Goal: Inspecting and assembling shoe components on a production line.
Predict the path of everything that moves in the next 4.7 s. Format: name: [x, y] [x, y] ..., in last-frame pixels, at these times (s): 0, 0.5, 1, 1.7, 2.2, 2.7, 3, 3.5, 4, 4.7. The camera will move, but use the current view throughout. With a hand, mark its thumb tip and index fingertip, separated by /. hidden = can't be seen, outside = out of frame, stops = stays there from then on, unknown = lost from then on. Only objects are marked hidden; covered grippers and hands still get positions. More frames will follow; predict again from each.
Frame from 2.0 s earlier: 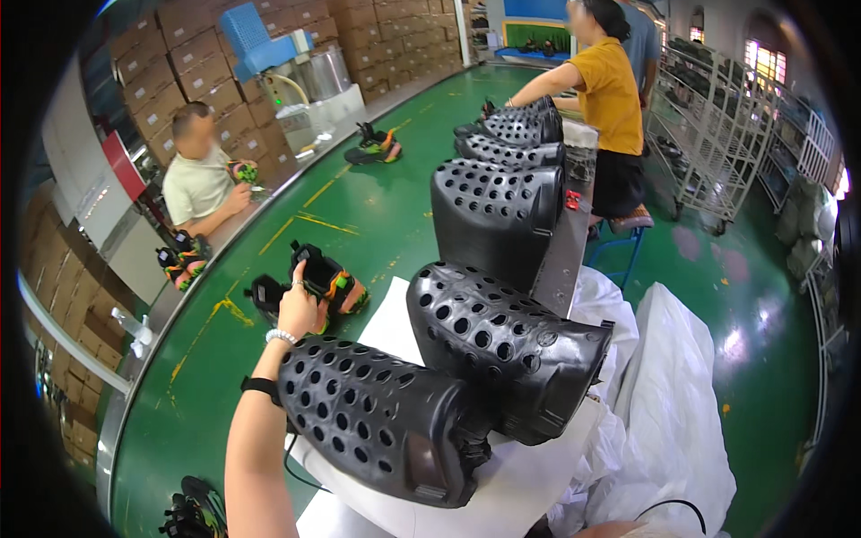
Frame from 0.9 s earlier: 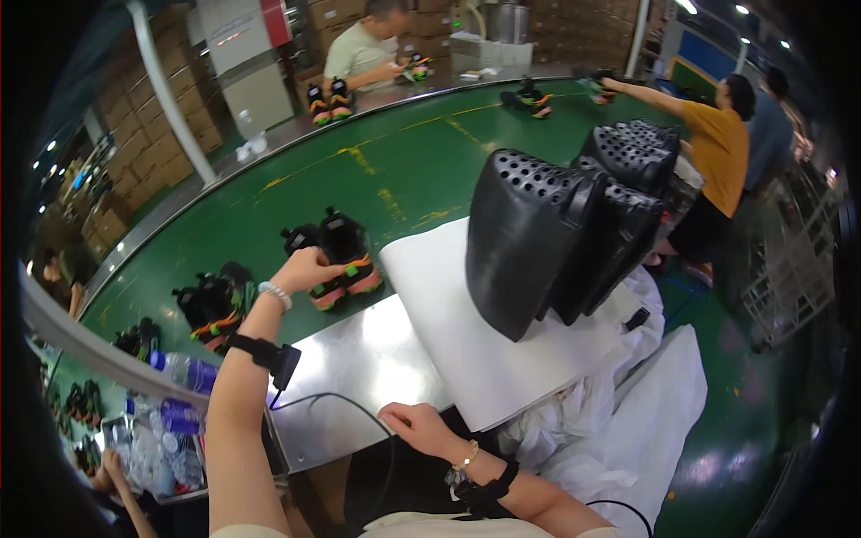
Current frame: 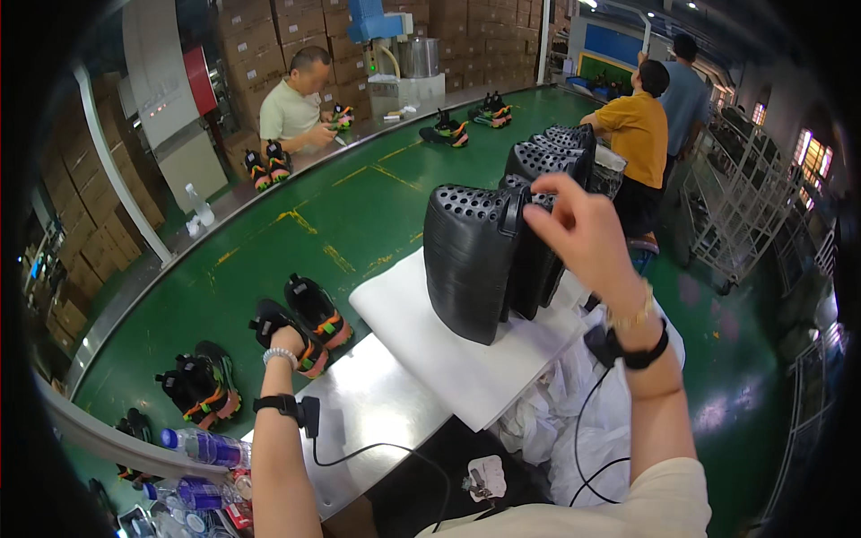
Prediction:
black sneaker with orange and green heel: [289, 339] [286, 346] [273, 347] [264, 348] [265, 332] [249, 337] [259, 346] [251, 353] [246, 360] [271, 359]
black perforated plastic shoe insert: [478, 208] [469, 210] [317, 293] [278, 339] hidden hidden hidden hidden hidden hidden
left hand: [299, 338]/[296, 339] [296, 343]/[292, 346] [278, 336]/[271, 320] [306, 370]/[281, 361] [292, 356]/[297, 342] [279, 372]/[271, 362] [267, 370]/[246, 366] [271, 361]/[249, 358] [246, 372]/[234, 365] [263, 346]/[252, 351]
right hand: [527, 217]/[538, 199] [492, 222]/[531, 215] [344, 297]/[378, 268] [269, 345]/[282, 326] [282, 323]/[284, 319] [278, 340]/[280, 336] [275, 380]/[284, 376] [275, 396]/[275, 383] [266, 404]/[265, 394] [331, 403]/[308, 377]

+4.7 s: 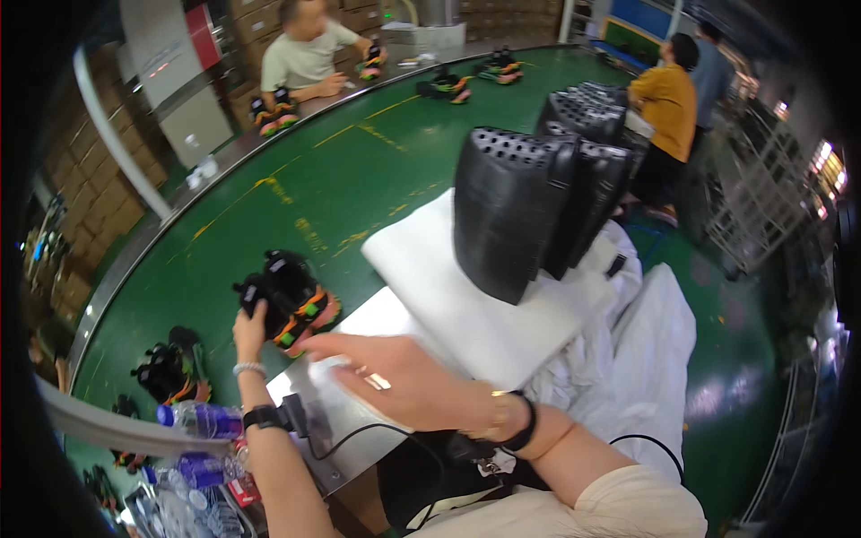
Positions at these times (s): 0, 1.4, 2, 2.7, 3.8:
black sneaker with orange and green heel: [270, 313] [218, 345] stops
black sneaker with orange and green heel: [301, 289] [286, 299] [267, 309] [261, 311] [258, 317]
black perforated plastic shoe insert: [599, 152] [652, 107] [294, 282] [271, 294] hidden
left hand: [263, 300]/[250, 305] [301, 318]/[303, 318] [290, 321]/[288, 314] [306, 333]/[290, 320] [293, 330]/[275, 330]
right hand: [339, 372]/[312, 341] [670, 159]/[676, 135] [307, 292]/[325, 267] [281, 304]/[282, 292] [264, 298]/[263, 294]

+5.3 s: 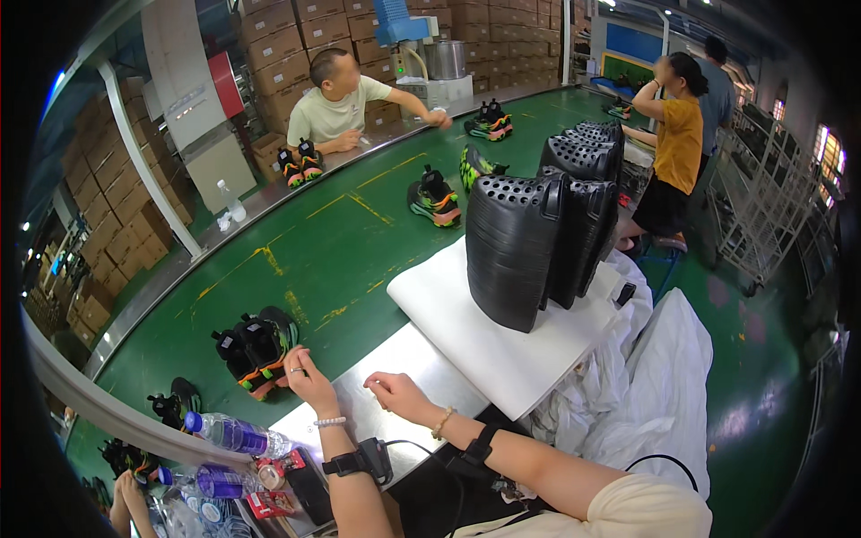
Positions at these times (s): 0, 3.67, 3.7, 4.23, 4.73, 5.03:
black sneaker with orange and green heel: [433, 199] [393, 223] [393, 226] [331, 299] [331, 329] [330, 320]
black sneaker with orange and green heel: [479, 168] [422, 218] [421, 221] [365, 279] [354, 293] [354, 293]
left hand: [299, 353]/[303, 350] [422, 245]/[410, 235] [422, 247]/[409, 237] [374, 304]/[359, 297] [344, 318]/[343, 323] [342, 320]/[341, 322]
right hand: [370, 385]/[368, 388] [415, 453]/[415, 450] [416, 452]/[417, 449] [422, 427]/[417, 426] [434, 428]/[430, 427] [427, 430]/[423, 430]

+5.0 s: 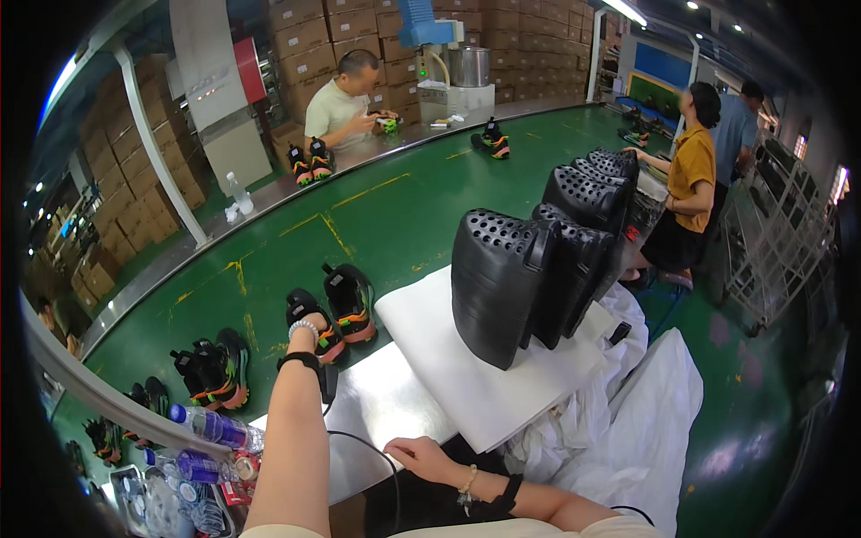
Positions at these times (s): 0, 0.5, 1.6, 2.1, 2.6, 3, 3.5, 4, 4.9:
black sneaker with orange and green heel: [315, 325] [308, 334] [294, 338] [294, 342] [292, 346] [282, 347] [289, 346] [274, 355] [273, 356]
black sneaker with orange and green heel: [350, 301] [350, 301] [350, 301] [350, 301] [350, 301] [350, 301] [350, 301] [350, 301] [307, 336]
black perforated plastic shoe insert: [507, 235] [507, 235] [357, 239] [292, 336] hidden hidden hidden hidden hidden
left hand: [327, 326]/[326, 328] [312, 332]/[311, 333] [299, 366]/[274, 348] [318, 374]/[296, 361] [316, 372]/[299, 361] [310, 374]/[293, 366] [272, 348]/[258, 341] [280, 348]/[263, 343] [302, 335]/[304, 328]
right hand: [392, 451]/[389, 450] [529, 282]/[541, 269] [382, 269]/[434, 232] [290, 346]/[303, 326] [294, 353]/[303, 340] [287, 349]/[290, 341] [371, 384]/[360, 361] [599, 230]/[607, 208] [583, 263]/[599, 243]

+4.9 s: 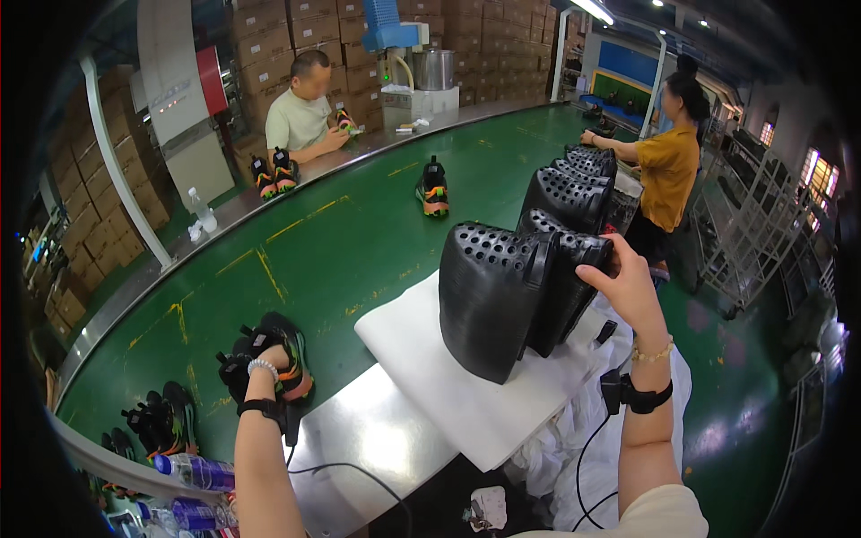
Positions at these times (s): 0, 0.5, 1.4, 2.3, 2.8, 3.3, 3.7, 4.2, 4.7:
black sneaker with orange and green heel: [242, 375] [242, 375] [242, 375] [242, 375] [242, 375] [242, 375] [242, 375] [242, 375] [191, 405]
black sneaker with orange and green heel: [284, 355] [323, 345] [277, 365] [268, 362] [271, 365] [272, 364] [267, 368] [231, 383] [222, 382]
black perforated plastic shoe insert: [572, 239] [606, 221] [278, 358] [274, 352] hidden hidden hidden hidden hidden
left hand: [279, 355]/[280, 347] [332, 351]/[331, 355] [309, 389]/[295, 374] [312, 386]/[291, 377] [306, 391]/[285, 382] [304, 392]/[286, 384] [298, 394]/[280, 387] [258, 404]/[238, 397] [228, 411]/[194, 405]
right hand: [584, 270]/[597, 248] [618, 245]/[634, 228] [286, 361]/[297, 335] [282, 364]/[287, 352] [289, 369]/[291, 357] [283, 362]/[284, 357] [276, 364]/[277, 359] [252, 400]/[254, 395] [498, 415]/[503, 421]

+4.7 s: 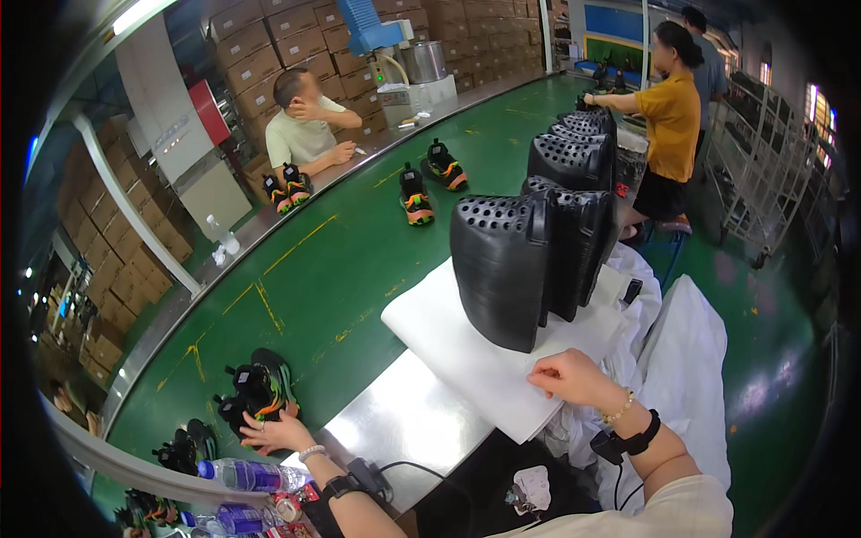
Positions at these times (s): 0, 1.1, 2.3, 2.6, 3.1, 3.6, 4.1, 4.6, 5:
black sneaker with orange and green heel: [242, 414] hidden [225, 435] stops
black sneaker with orange and green heel: [270, 387] hidden [250, 408] stops
black sneaker with orange and green heel: [414, 196] [414, 188] [341, 340] [340, 346] [329, 348] [334, 353] [332, 349] [325, 362] [320, 358]
black sneaker with orange and green heel: [444, 167] [440, 175] [350, 304] stops
black perforated plastic shoe insert: [502, 218] [502, 218] [502, 218] [502, 218] [502, 218] [509, 225] [513, 213] [330, 352] [329, 343]
left hand: [277, 414]/[244, 411] [428, 190]/[434, 162] [355, 325]/[346, 321] [341, 342]/[336, 344] [346, 336]/[342, 339] [342, 344]/[337, 337] [336, 336]/[332, 327] [329, 381]/[308, 374] [347, 381]/[323, 373]
right hand: [530, 382]/[537, 389] [532, 397]/[537, 393] [534, 378]/[540, 382] [541, 370]/[544, 377] [547, 370]/[545, 370] [532, 207]/[556, 193] [530, 219]/[569, 201] [331, 351]/[362, 317] [324, 353]/[335, 335]

